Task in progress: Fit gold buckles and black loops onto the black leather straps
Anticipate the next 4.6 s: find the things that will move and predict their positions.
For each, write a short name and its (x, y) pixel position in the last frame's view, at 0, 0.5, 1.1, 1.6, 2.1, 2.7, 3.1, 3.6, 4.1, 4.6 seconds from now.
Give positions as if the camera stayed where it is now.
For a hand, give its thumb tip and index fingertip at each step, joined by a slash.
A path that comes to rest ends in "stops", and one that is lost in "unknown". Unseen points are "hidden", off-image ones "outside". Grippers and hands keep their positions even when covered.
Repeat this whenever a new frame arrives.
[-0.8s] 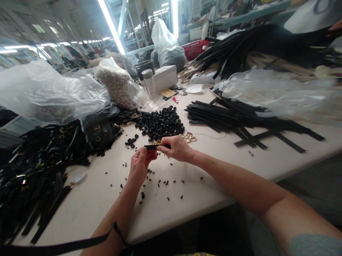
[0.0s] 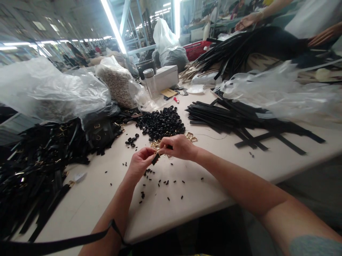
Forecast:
black leather strap: (159, 153) (155, 142) (153, 131) (150, 131) (148, 134) (147, 139) (148, 141) (143, 143) (140, 147) (140, 150)
small black loop: hidden hidden hidden (131, 143) (148, 147) (153, 148) (156, 150) (155, 148) (154, 150) (153, 152)
left hand: (158, 155)/(156, 154) (153, 149)/(153, 149) (162, 152)/(162, 152) (132, 146)/(133, 145) (146, 146)/(146, 148) (152, 149)/(150, 147) (158, 154)/(157, 151) (148, 146)/(147, 147) (153, 153)/(152, 146) (150, 150)/(151, 148)
right hand: (159, 152)/(162, 150) (156, 152)/(159, 151) (156, 147)/(158, 152) (159, 145)/(161, 150) (157, 149)/(160, 153) (157, 153)/(158, 157) (158, 156)/(157, 158) (158, 151)/(159, 154) stops

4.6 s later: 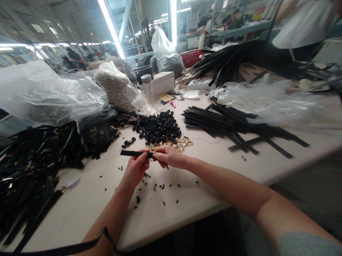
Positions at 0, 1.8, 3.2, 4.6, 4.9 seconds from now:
black leather strap: (136, 154) hidden hidden (159, 151) (162, 151)
right hand: (153, 156)/(156, 160) (185, 123)/(184, 119) (179, 124)/(181, 124) (157, 155)/(156, 152) (155, 155)/(154, 152)

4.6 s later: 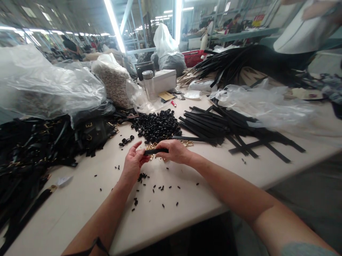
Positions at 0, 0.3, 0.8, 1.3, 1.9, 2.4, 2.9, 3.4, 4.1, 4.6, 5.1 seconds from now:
black leather strap: (159, 151) (162, 152) (163, 152) (164, 149) (166, 151) (169, 149) (173, 148) (171, 149) (172, 150) (172, 152) (172, 142)
gold buckle: (145, 155) (148, 154) (155, 152) (151, 150) (149, 152) (153, 151) (155, 148) (155, 149) (154, 152) (155, 151) hidden
small black loop: hidden hidden hidden hidden hidden hidden (134, 134) (151, 151) (154, 154) (156, 152) hidden
left hand: (145, 148)/(141, 142) (148, 149)/(142, 142) (154, 155)/(155, 154) (141, 147)/(143, 150) (149, 151)/(152, 155) (143, 144)/(144, 147) (136, 137)/(136, 136) (149, 148)/(149, 149) (155, 153)/(151, 153) (156, 153)/(153, 152) (138, 146)/(134, 144)
right hand: (157, 155)/(156, 152) (155, 155)/(154, 152) (156, 154)/(156, 154) (157, 150)/(158, 150) (153, 154)/(154, 150) (158, 150)/(161, 152) (159, 148)/(161, 149) (156, 149)/(160, 149) (155, 154)/(156, 151) (155, 152)/(156, 152) (165, 141)/(166, 144)

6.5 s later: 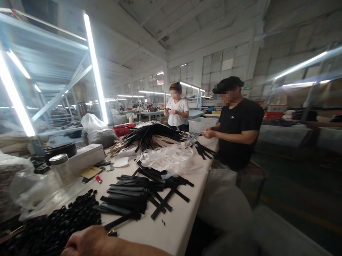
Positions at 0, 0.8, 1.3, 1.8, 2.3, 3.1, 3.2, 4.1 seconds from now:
black leather strap: (102, 230) (86, 241) (73, 248) (71, 248) outside outside outside outside
gold buckle: (111, 232) hidden hidden hidden hidden (103, 235) hidden hidden

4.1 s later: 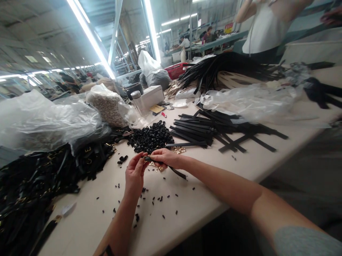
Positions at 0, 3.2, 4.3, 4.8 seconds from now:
black leather strap: (167, 165) (147, 162) (152, 163) (152, 157)
right hand: (148, 157)/(152, 161) (151, 165)/(151, 165) (151, 163)/(157, 165) (153, 152)/(155, 154)

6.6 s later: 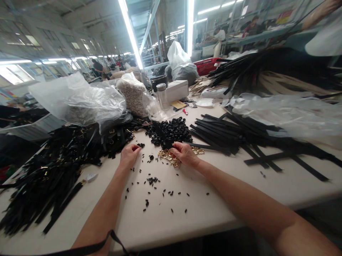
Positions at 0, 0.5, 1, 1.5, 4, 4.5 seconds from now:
black leather strap: (167, 141) (158, 139) (156, 141) (154, 143) (160, 138) hidden
small black loop: (140, 146) (157, 151) (162, 152) (164, 153) hidden hidden
left hand: (142, 148)/(141, 149) (158, 153)/(155, 151) (159, 152)/(158, 154) (161, 154)/(157, 153) unknown
right hand: (170, 150)/(172, 153) (166, 154)/(168, 157) (165, 155)/(167, 157) (166, 156)/(167, 159) (171, 161)/(164, 157) unknown

